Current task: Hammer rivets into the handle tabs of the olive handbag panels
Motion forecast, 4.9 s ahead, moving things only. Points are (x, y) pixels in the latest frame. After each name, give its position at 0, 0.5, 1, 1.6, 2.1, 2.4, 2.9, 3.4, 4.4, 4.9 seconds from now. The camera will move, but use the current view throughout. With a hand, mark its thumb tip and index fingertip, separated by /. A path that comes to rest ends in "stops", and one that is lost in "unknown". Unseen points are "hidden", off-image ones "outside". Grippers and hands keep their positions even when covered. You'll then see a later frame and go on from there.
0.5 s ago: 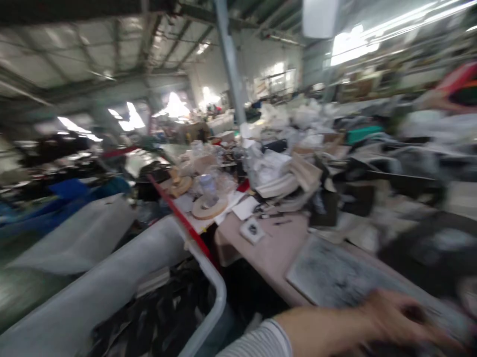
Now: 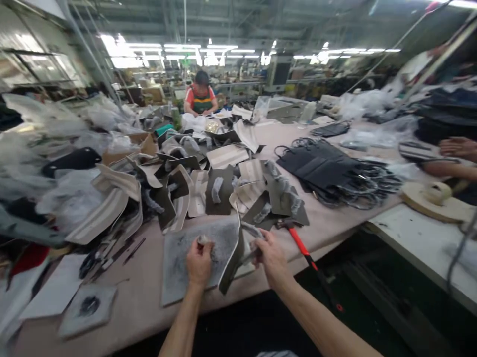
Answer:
red and black claw hammer: (306, 254) (306, 254) (306, 254) (306, 254) (306, 254) (305, 253) (297, 261) (274, 232) (275, 241) hidden
metal rivet punch: (201, 241) (204, 240) (204, 240) (215, 229) (224, 227) (226, 226) (231, 228) (233, 228) (235, 232) (232, 229)
olive panel with wrapped handle: (260, 212) (260, 212) (257, 217) (241, 261) (242, 263) (242, 262) (243, 263) (241, 265) (243, 267) (246, 239)
left hand: (208, 240)/(208, 241) (213, 239)/(209, 238) (213, 238)/(209, 238) (224, 230)/(221, 227) (232, 227)/(230, 226) (233, 227)/(231, 226) (234, 233)/(236, 231) (236, 232)/(236, 235) (236, 234)/(239, 236) (239, 233)/(240, 230)

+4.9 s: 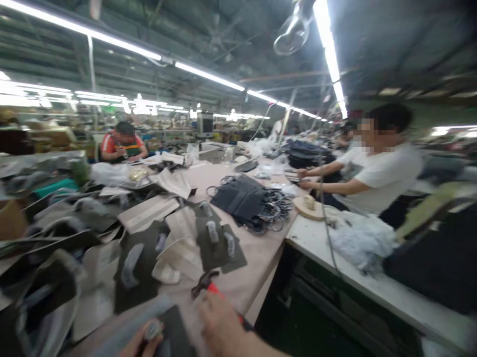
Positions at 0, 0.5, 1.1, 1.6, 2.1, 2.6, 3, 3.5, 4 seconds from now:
red and black claw hammer: hidden hidden (233, 316) (233, 316) (233, 316) (230, 338) (201, 333) (203, 306) (217, 317)
metal rivet punch: (152, 331) (142, 334) (128, 337) (142, 335) (148, 331) (155, 330) (158, 335) stops
olive panel with wrapped handle: (176, 335) outside outside outside outside outside outside outside outside

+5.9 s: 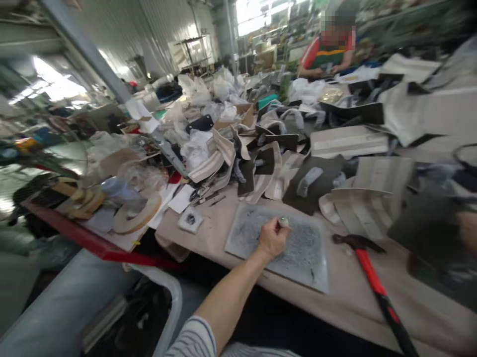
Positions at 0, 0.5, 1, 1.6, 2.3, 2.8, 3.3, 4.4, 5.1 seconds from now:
red and black claw hammer: (377, 288) (377, 288) (377, 288) (377, 288) (377, 288) (381, 300) (385, 286) (408, 307) (408, 307)
metal rivet punch: (282, 223) (285, 224) (283, 227) (296, 223) (298, 230) (304, 234) (304, 239) (303, 238) (286, 208)
olive panel with wrapped handle: hidden hidden (313, 283) (296, 271) (299, 274) (299, 275) (298, 279) (299, 276) (312, 266)
left hand: (288, 230)/(286, 230) (289, 229)/(285, 222) (289, 232)/(284, 220) (305, 230)/(303, 226) (306, 238)/(306, 234) (306, 242)/(310, 241) (306, 244)/(310, 243) (308, 245)/(309, 243) (300, 215)/(295, 211)

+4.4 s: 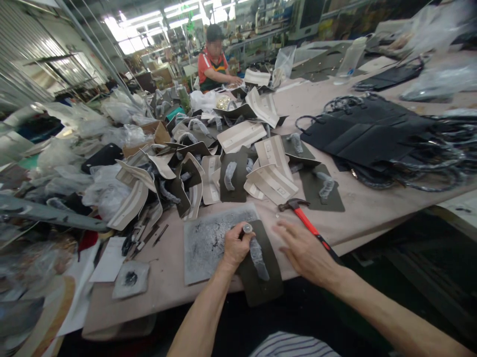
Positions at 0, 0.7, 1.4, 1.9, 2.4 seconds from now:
red and black claw hammer: (316, 235) (316, 235) (316, 235) (312, 241) (291, 226)
metal rivet punch: (247, 229) (217, 215) (242, 215) (247, 213) (251, 218)
olive panel with wrapped handle: (259, 263) (263, 251) stops
left hand: (252, 233)/(252, 231) (230, 215)/(226, 213) (250, 216)/(247, 214) (253, 217)/(253, 216) (254, 222)/(257, 221)
right hand: (286, 246)/(275, 234) (256, 244)/(260, 233) (283, 233)/(285, 228) (307, 240)/(308, 237) (289, 225)/(298, 233)

